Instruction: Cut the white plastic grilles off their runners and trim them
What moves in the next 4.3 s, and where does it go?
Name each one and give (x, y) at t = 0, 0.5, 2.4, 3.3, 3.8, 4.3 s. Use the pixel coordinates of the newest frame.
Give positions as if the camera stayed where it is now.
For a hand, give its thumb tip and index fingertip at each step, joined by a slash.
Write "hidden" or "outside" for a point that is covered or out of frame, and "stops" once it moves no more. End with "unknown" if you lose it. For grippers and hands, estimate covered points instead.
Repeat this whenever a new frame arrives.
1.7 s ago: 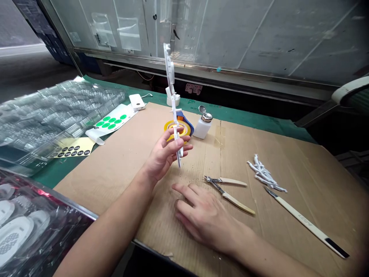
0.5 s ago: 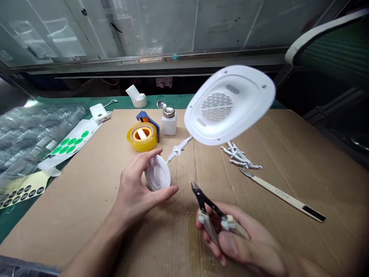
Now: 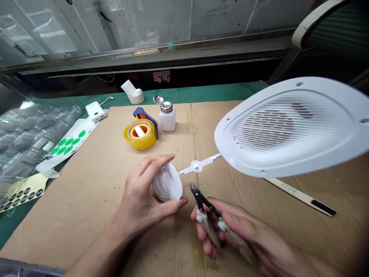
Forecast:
white plastic grille: (167, 183) (174, 192) (168, 200) (130, 187) stops
white plastic grille: (288, 127) (313, 164) (335, 178) (200, 198) (208, 196) (154, 141)
white plastic runner: (198, 165) (211, 184) (206, 191) (160, 205) (163, 208) (57, 164)
cream-handled cutters: (210, 218) (208, 220) hidden (255, 177) (278, 169) (260, 190)
left hand: (178, 195)/(175, 158) (192, 213)/(182, 165) (184, 231)/(181, 170) (123, 204)/(147, 176) (190, 183)/(222, 195) (160, 153)/(150, 108)
right hand: (225, 210)/(198, 223) (216, 212)/(202, 239) unknown

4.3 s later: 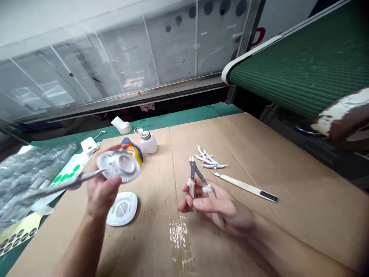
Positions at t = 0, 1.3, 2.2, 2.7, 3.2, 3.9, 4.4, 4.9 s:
white plastic grille: (118, 165) (153, 194) (150, 194) (152, 194) (152, 196) (131, 196) stops
white plastic runner: (66, 185) (191, 202) (189, 201) (186, 195) (188, 190) (188, 190) (175, 199) (172, 214)
cream-handled cutters: (199, 187) (171, 211) (171, 211) (171, 213) (169, 206) (186, 179) (173, 182) (173, 182)
left hand: (126, 171)/(123, 144) (173, 207)/(157, 174) (173, 208)/(157, 173) (171, 205)/(160, 178) (170, 206)/(161, 181) (124, 173)/(157, 175) (127, 173)/(157, 174) (128, 172)/(159, 175)
right hand: (195, 202)/(187, 191) (175, 225)/(169, 222) (177, 224)/(176, 228) (170, 225)/(169, 230) (170, 212)/(177, 221) (192, 185)/(190, 173) (179, 218)/(173, 218) (179, 221)/(172, 227)

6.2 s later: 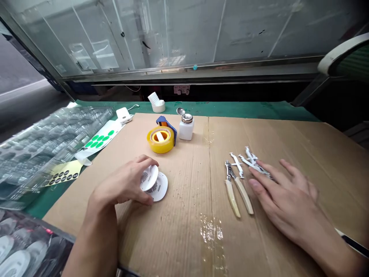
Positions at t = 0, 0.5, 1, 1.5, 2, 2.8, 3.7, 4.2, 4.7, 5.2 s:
white plastic grille: (160, 187) (160, 183) (172, 191) (181, 198) (190, 203) (208, 198) (195, 194) (197, 196) (203, 202) (197, 195)
white plastic grille: (149, 177) (165, 187) (166, 174) (170, 176) (208, 195) (231, 210) (215, 210) (218, 217) (224, 222) (217, 212)
left hand: (154, 199)/(158, 168) (137, 193)/(185, 160) (144, 156)/(185, 153) (147, 159)/(190, 153) (191, 177)/(211, 161) (217, 199)/(223, 173) (201, 190)/(222, 171) (202, 210)/(215, 173) (213, 236)/(222, 179) (208, 210)/(221, 175)
right hand: (252, 182)/(247, 169) (248, 185)/(243, 176) (245, 188)/(241, 182) (240, 191)/(234, 184) (219, 231)/(231, 193) (226, 246)/(243, 193) (221, 247)/(228, 184) (219, 261)/(230, 172) (219, 266)/(231, 168) (220, 250)/(234, 168)

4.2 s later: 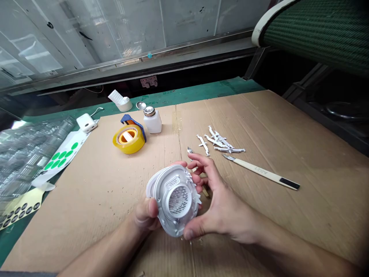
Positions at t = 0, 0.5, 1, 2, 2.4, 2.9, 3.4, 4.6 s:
white plastic grille: (177, 201) (180, 204) (174, 197) (183, 194) (169, 196) (124, 171) (148, 185) (177, 215)
long cream-handled knife: (261, 172) (261, 172) (261, 172) (261, 172) (261, 172) (261, 172) (244, 166) (230, 178)
left hand: (152, 202)/(176, 160) (158, 224)/(178, 165) (155, 201)/(177, 161) (165, 182)/(187, 162) (146, 179)/(182, 163) (99, 157)/(137, 143) (136, 163)/(171, 162) (178, 182)/(206, 219)
right hand: (182, 239)/(188, 155) (183, 243)/(187, 151) (183, 229)/(190, 151) (187, 225)/(210, 206) (231, 176)/(221, 181) (221, 152)/(217, 150) (236, 162)/(240, 167) (203, 198)/(207, 194)

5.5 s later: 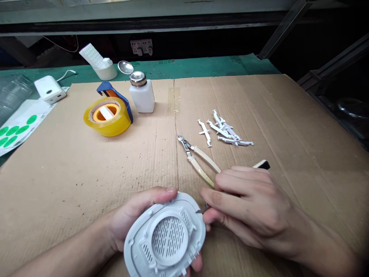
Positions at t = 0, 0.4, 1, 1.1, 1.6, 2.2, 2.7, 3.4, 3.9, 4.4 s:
white plastic grille: hidden hidden hidden hidden (156, 239) (142, 271) (166, 250) (166, 252) (165, 253) (167, 255)
white plastic grille: (167, 237) (168, 240) (168, 236) (170, 240) outside outside (177, 275) stops
long cream-handled knife: (238, 183) (234, 185) (228, 185) (232, 178) (222, 163) hidden (231, 206) (231, 206) (229, 208) (227, 208)
left hand: (178, 187)/(206, 239) (176, 189)/(205, 238) (173, 183)/(211, 232) (173, 184)/(212, 234) outside/(203, 243) outside outside/(188, 273) outside outside outside
right hand: (203, 209)/(211, 205) (203, 219)/(207, 202) (193, 191)/(209, 184) (201, 179)/(213, 177) (223, 154)/(220, 150) (214, 215)/(197, 201) (194, 216)/(196, 225) (191, 216)/(215, 244) (188, 219)/(207, 237) (185, 227)/(207, 239)

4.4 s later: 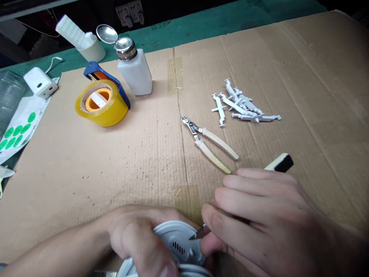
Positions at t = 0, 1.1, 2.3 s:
white plastic grille: (178, 247) (178, 244) (182, 254)
white plastic grille: (191, 272) (193, 268) outside
long cream-handled knife: (247, 194) (250, 192) (232, 193)
left hand: outside/(193, 276) outside/(183, 268) outside
right hand: (197, 219)/(222, 228) (195, 223)/(219, 225) (200, 236)/(218, 223)

